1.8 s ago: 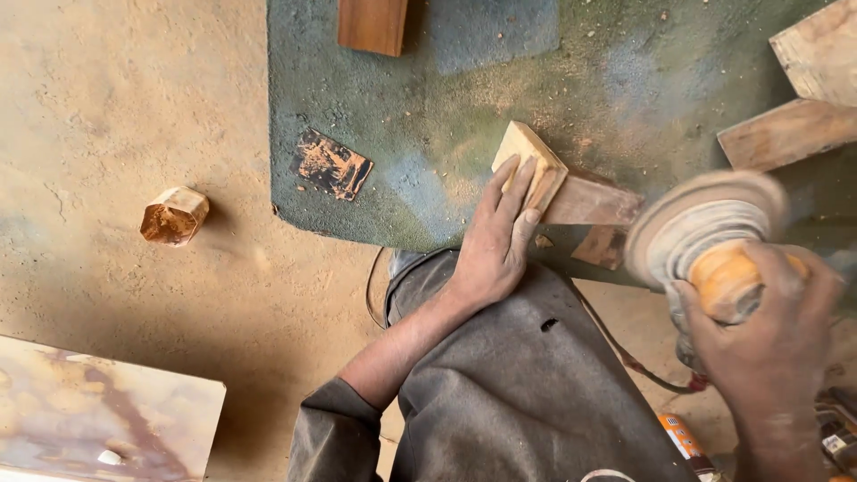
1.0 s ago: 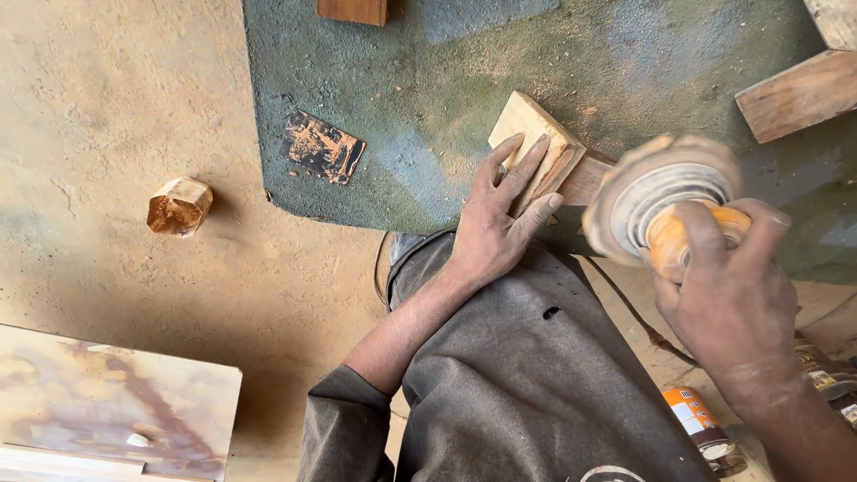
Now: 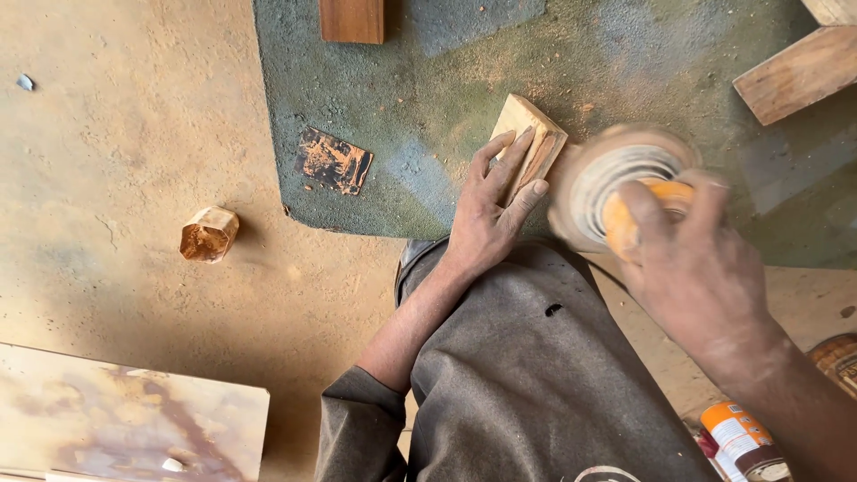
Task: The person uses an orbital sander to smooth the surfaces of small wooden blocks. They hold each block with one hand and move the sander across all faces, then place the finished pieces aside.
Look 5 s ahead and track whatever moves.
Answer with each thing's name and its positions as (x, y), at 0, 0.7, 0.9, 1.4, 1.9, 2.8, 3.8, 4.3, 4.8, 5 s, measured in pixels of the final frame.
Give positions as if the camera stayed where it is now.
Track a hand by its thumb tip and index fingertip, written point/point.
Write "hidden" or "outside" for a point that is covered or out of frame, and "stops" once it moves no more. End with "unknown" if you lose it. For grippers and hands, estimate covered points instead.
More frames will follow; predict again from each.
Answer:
orange and grey orbital sander: (629, 201) (754, 229) (698, 223) (672, 197) (665, 198) (656, 200) (650, 186) (636, 192) (641, 179) (643, 171)
angled wooden block assembly with a pale face: (536, 151) (554, 137) stops
left hand: (545, 189)/(529, 136) (541, 167)/(525, 115) (537, 163)/(522, 110) (544, 154)/(531, 100) (547, 159)/(534, 105) (551, 166)/(538, 114) (560, 174)/(548, 118) (566, 172)/(553, 117) stops
right hand: (624, 257)/(635, 190) (726, 253)/(821, 195) (676, 262)/(759, 196) (646, 235)/(712, 158) (639, 237)/(702, 169) (633, 241)/(695, 170) (631, 240)/(670, 156) (622, 244)/(655, 162) (624, 238)/(657, 154) (626, 216)/(667, 128)

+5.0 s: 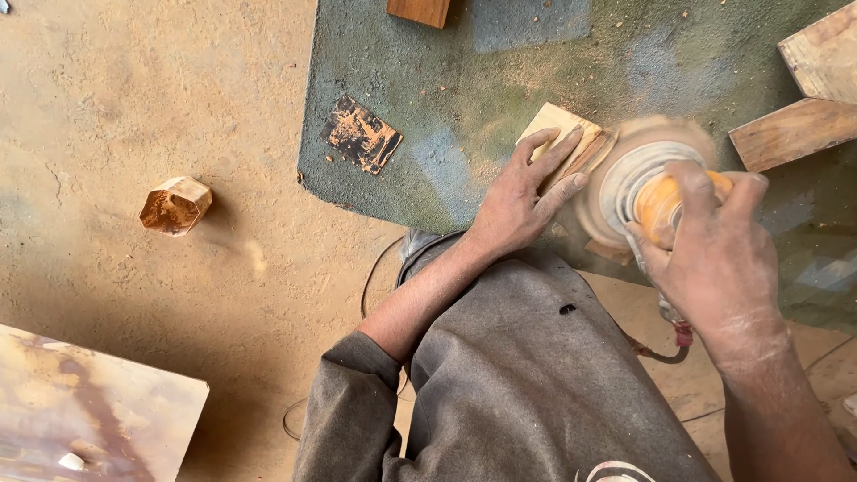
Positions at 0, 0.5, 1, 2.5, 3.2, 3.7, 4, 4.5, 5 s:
orange and grey orbital sander: (653, 195) (694, 221) (663, 219) (654, 274) (637, 261) (678, 231) (659, 175) (659, 151) (636, 163)
angled wooden block assembly with a pale face: (572, 149) (580, 157) (573, 155) (550, 137) (565, 171) (570, 115) (573, 110) (591, 101) (586, 87)
left hand: (584, 184)/(580, 133) (574, 182)/(569, 133) (573, 185)/(565, 137) (526, 143)/(518, 96) (527, 215)/(534, 117) (550, 159)/(539, 58) (565, 160)/(565, 86) (563, 147)/(580, 89) (563, 131)/(581, 84)
right hand: (631, 236)/(682, 159) (665, 263)/(722, 195) (642, 262)/(686, 197) (630, 288)/(690, 268) (614, 276)/(671, 269) (645, 254)/(743, 222) (638, 211)/(699, 139) (631, 179)/(703, 102) (612, 203)/(665, 130)

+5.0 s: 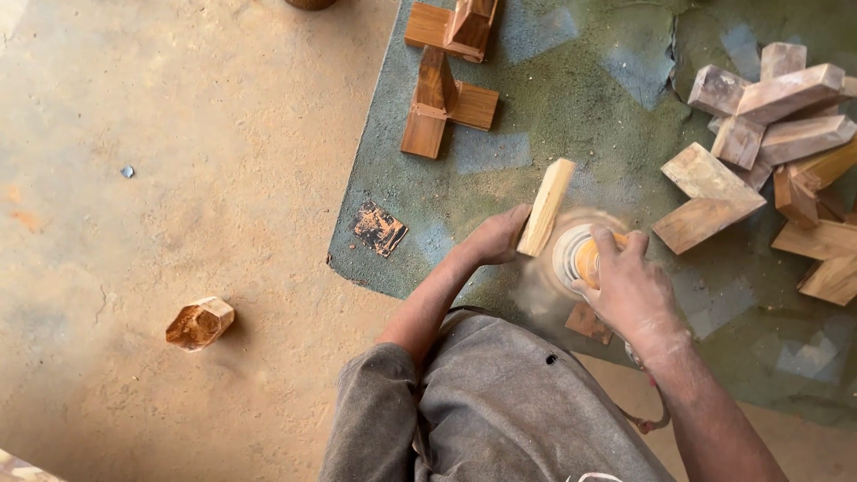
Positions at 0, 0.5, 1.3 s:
orange and grey orbital sander: (587, 257) (599, 263) (604, 247)
angled wooden block assembly with a pale face: (545, 214) (559, 221) (561, 220)
right hand: (576, 289)/(601, 232) (598, 296)/(607, 234) (606, 274)/(610, 215)

